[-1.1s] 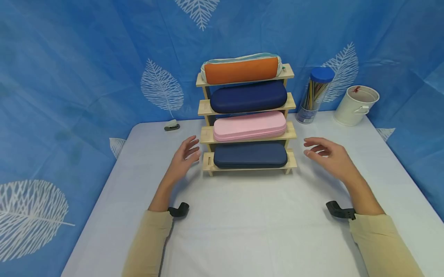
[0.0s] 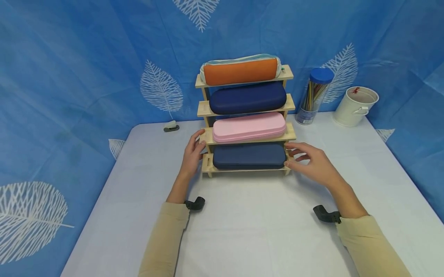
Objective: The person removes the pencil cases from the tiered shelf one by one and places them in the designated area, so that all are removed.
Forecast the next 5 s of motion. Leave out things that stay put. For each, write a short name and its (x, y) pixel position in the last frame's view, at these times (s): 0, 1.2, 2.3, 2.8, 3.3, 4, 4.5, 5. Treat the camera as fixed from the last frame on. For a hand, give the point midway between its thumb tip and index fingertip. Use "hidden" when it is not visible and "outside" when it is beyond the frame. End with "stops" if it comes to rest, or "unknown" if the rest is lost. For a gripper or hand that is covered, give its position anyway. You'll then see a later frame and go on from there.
slate blue hard pencil case: (250, 156) (249, 156) (255, 157) (259, 158) (265, 158) (279, 157) (287, 158) (297, 158)
right hand: (287, 154) (277, 160) (284, 160) (288, 160) (295, 161) (311, 161) (319, 161) (330, 161)

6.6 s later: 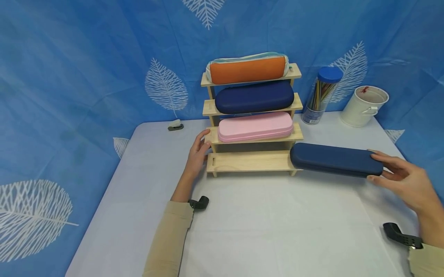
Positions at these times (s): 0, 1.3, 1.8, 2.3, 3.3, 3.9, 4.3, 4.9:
slate blue hard pencil case: (336, 159) (348, 151) (344, 151) (342, 148) stops
right hand: (373, 165) (384, 160) (380, 161) (375, 159) (375, 155) (382, 146) (380, 139) (356, 139)

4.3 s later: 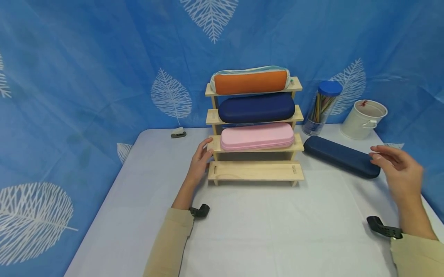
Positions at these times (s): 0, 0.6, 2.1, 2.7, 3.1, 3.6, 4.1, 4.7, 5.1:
right hand: (379, 151) (356, 150) (330, 146) (321, 145) (314, 145) (310, 145) (303, 143) (293, 142) (290, 142)

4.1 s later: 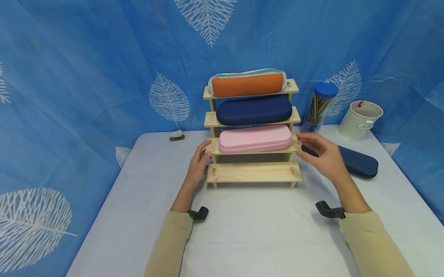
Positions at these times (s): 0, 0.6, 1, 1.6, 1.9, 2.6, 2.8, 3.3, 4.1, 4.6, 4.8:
pink pencil case: (255, 138) (255, 138) (255, 139) (256, 140) (256, 139) (260, 141) (261, 141) (264, 142) (278, 143) (289, 147) (291, 148)
right hand: (301, 144) (291, 144) (288, 144) (286, 145) (284, 145) (289, 147) (290, 146) (295, 147) (312, 150) (323, 154) (326, 156)

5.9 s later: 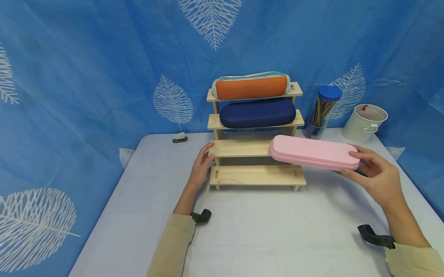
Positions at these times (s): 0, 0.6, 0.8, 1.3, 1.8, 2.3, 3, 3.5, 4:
pink pencil case: (314, 152) (321, 154) (322, 154) (330, 157) (338, 159) (343, 160) (356, 162) (353, 169) (347, 174)
right hand: (351, 162) (357, 164) (359, 165) (367, 170) (374, 174) (380, 177) (398, 182) (393, 186) (385, 189)

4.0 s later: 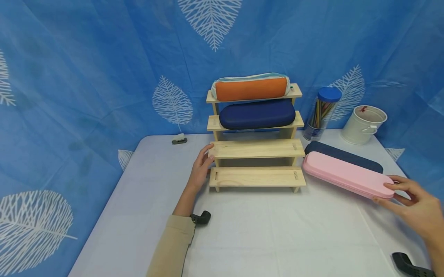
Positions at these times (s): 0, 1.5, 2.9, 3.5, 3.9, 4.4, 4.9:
right hand: (385, 190) (379, 194) (370, 173) (353, 171) (345, 168) (328, 166) (314, 155)

